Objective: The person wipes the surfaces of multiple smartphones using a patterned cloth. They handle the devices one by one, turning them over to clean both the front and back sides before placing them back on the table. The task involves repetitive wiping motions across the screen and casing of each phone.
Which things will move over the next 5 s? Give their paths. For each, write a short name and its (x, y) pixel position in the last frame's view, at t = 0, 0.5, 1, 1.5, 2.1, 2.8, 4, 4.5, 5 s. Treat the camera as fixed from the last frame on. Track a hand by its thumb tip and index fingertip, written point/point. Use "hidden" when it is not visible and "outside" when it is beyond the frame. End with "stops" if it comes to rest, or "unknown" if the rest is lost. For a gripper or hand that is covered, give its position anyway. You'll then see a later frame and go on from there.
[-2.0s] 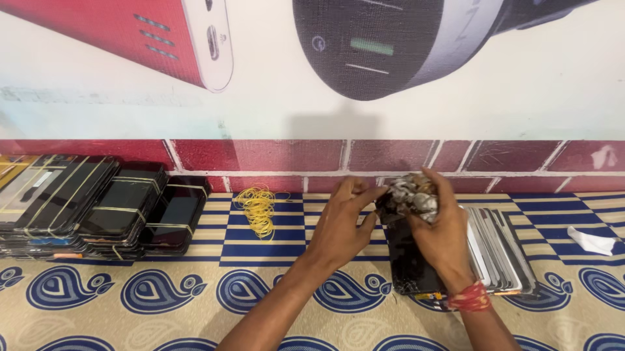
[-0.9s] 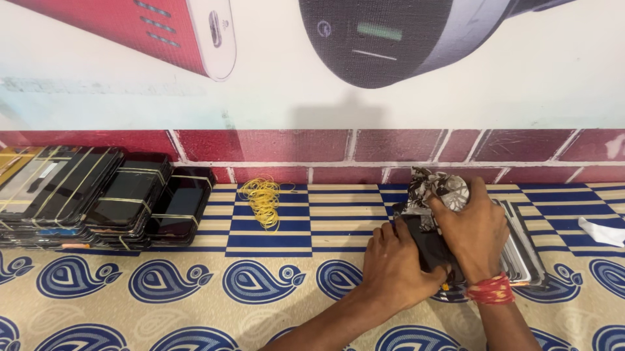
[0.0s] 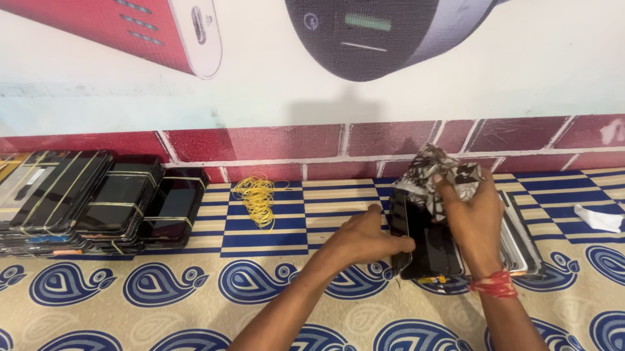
crumpled patterned cloth: (436, 177) (421, 187) (401, 184) (377, 204) (331, 257) (342, 237) (327, 266) (371, 211) (380, 210)
black phone screen with white back: (399, 232) (406, 231) (367, 213) (350, 235) (332, 208) (333, 213) (333, 216) (333, 243) (347, 206)
left hand: (416, 249)/(374, 214) (415, 246)/(390, 226) (336, 204)/(386, 211) (328, 223)/(369, 241) (302, 212)/(335, 218) (309, 214)/(344, 220) (302, 218)/(334, 230) (319, 214)/(355, 245) (339, 224)/(340, 193)
right hand: (438, 179)/(459, 172) (413, 207)/(430, 182) (388, 205)/(403, 185) (394, 223)/(385, 179) (338, 284)/(325, 244) (355, 260)/(343, 216) (342, 285)/(322, 245) (381, 232)/(382, 192) (381, 225)/(389, 189)

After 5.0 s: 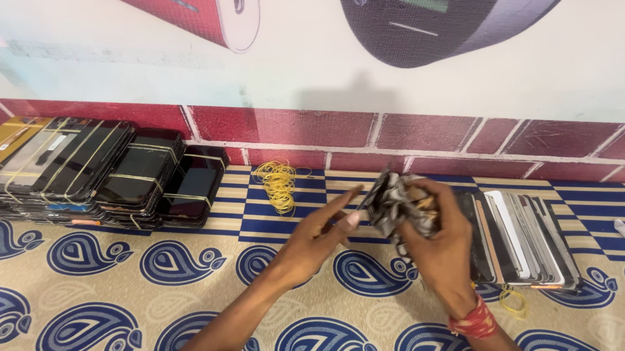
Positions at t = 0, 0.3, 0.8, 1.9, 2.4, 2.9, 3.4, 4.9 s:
crumpled patterned cloth: (403, 207) (432, 195) (383, 211) (396, 238) (383, 237) (361, 252) (382, 226) (380, 222)
black phone screen with white back: (372, 200) (353, 207) (347, 223) (361, 229) (354, 232) (344, 252) (346, 259) (276, 249)
left hand: (362, 218)/(362, 186) (356, 240)/(324, 174) (353, 242)/(335, 180) (367, 281)/(340, 162) (348, 221)/(365, 202) (326, 211)/(360, 221) (332, 214)/(363, 226) (306, 227)/(262, 219)
right hand: (403, 222)/(415, 186) (427, 203)/(450, 176) (383, 232)/(393, 189) (392, 243)/(390, 200) (366, 249)/(382, 204) (371, 276)/(361, 226) (388, 244)/(388, 204) (385, 234)/(392, 200)

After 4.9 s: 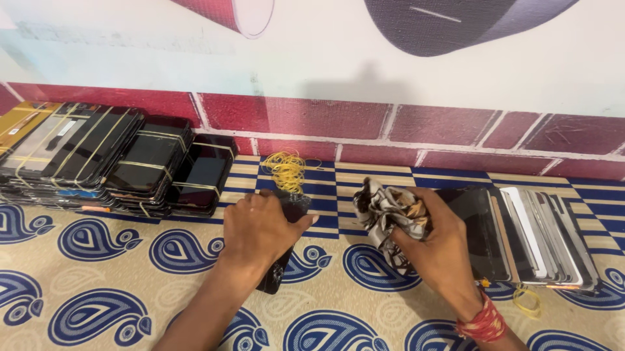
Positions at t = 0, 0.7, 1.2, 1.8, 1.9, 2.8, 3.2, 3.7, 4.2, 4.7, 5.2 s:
crumpled patterned cloth: (390, 216) (371, 233) (379, 223) (383, 220) (386, 218) (479, 179) (485, 176) (450, 186) (447, 184) (443, 182) (431, 186)
black phone screen with white back: (283, 240) (276, 247) (275, 269) (277, 249) (265, 248) stops
black phone screen with gray back: (473, 230) (473, 230) (473, 230) (473, 230) (473, 230) (462, 243) (462, 242) (417, 229) (409, 220) (400, 210) (400, 220)
left hand: (314, 219)/(270, 210) (292, 226)/(255, 196) (297, 240)/(275, 218) (310, 220)/(281, 197) (323, 223)/(298, 193) (431, 291)/(439, 189) (431, 288)/(441, 197) (394, 279)/(411, 184) (401, 289)/(393, 165) (366, 198)/(420, 229) (410, 224)/(417, 238)
right hand: (394, 228)/(403, 194) (380, 246)/(382, 204) (385, 233)/(391, 199) (386, 229)/(395, 194) (391, 226)/(401, 192) (471, 178)/(492, 162) (475, 176)/(496, 159) (442, 192)/(457, 167) (433, 203)/(447, 171) (429, 199)/(439, 176) (425, 206)/(438, 173)

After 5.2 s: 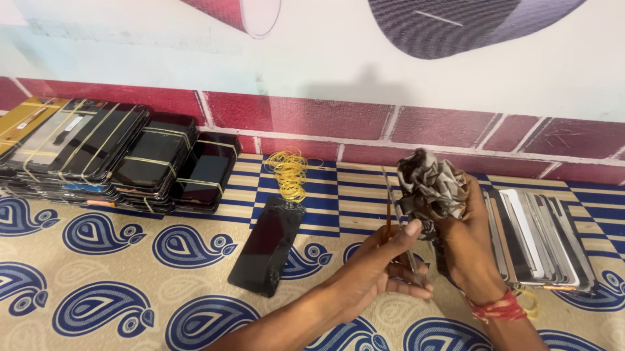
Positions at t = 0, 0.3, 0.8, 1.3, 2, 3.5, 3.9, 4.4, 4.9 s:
crumpled patterned cloth: (432, 187) (430, 188) (436, 188) (385, 219) (421, 198) (399, 218) (366, 251) (439, 201) (448, 200)
black phone screen with gray back: (400, 219) (407, 228) (414, 234) (369, 199) (383, 211) (377, 221) (368, 204) (400, 219) (385, 204)
left hand: (410, 223)/(416, 238) (422, 233)/(415, 242) (444, 250)/(417, 237) (347, 193)/(388, 219) (358, 195)/(398, 240) (356, 202)/(394, 234) (339, 191)/(378, 201) (396, 225)/(410, 228) (390, 242)/(350, 187)
right hand: (425, 207)/(438, 175) (428, 212)/(441, 170) (439, 225)/(437, 173) (385, 249)/(382, 198) (421, 217)/(425, 173) (399, 232)/(390, 197) (389, 271)/(355, 243) (441, 211)/(441, 175) (455, 195)/(460, 175)

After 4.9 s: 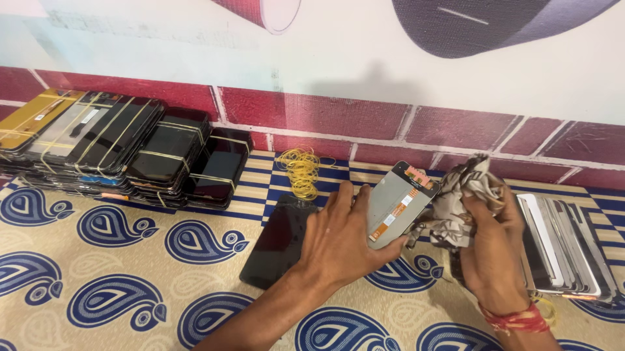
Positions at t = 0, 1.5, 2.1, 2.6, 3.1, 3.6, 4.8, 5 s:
crumpled patterned cloth: (461, 203) (394, 235) (419, 213) (394, 236) (409, 225) (421, 217) (372, 287) (369, 285)
black phone screen with gray back: (398, 206) (381, 222) (389, 218) (386, 209) (381, 213) (375, 199) (298, 211) (289, 237)
left hand: (401, 244)/(361, 187) (365, 239)/(395, 179) (385, 254)/(383, 175) (382, 250)/(360, 153) (383, 249)/(361, 148) (377, 223)/(348, 149) (325, 204)/(290, 161) (318, 214)/(281, 187)
right hand: (469, 198)/(474, 178) (391, 257)/(388, 206) (418, 220)/(427, 184) (405, 264)/(382, 216) (431, 249)/(406, 210) (444, 233)/(427, 193) (382, 291)/(344, 239) (385, 293)/(344, 241)

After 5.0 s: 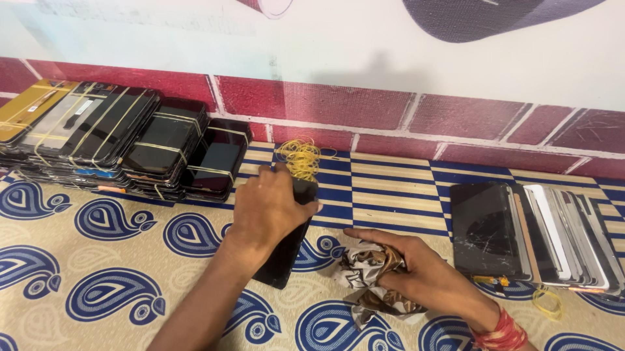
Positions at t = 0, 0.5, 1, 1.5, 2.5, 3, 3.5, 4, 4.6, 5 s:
crumpled patterned cloth: (371, 277) (379, 235) (367, 243) (454, 188) (499, 178) (508, 175) (473, 183) (457, 190) stops
black phone screen with gray back: (289, 230) (288, 235) (276, 237) stops
cracked phone screen with orange connector: (483, 230) (483, 230) (483, 230) (483, 230) (485, 222) (493, 222) (461, 218) (450, 213) (424, 208) (418, 201)
left hand: (319, 206)/(281, 179) (318, 219)/(286, 195) (359, 203)/(311, 179) (404, 238)/(382, 214) (487, 284)/(470, 264) (463, 268)/(456, 237) (440, 239)/(432, 210) (438, 246)/(431, 221) (360, 192)/(397, 209) (368, 200)/(422, 222)
right hand: (387, 285)/(346, 233) (393, 253)/(383, 203) (387, 274)/(359, 221) (457, 207)/(455, 166) (485, 189)/(496, 161) (497, 177)/(514, 152) (460, 189)/(470, 163) (437, 199)/(455, 168) (437, 200)/(447, 181) (439, 199)/(452, 175)

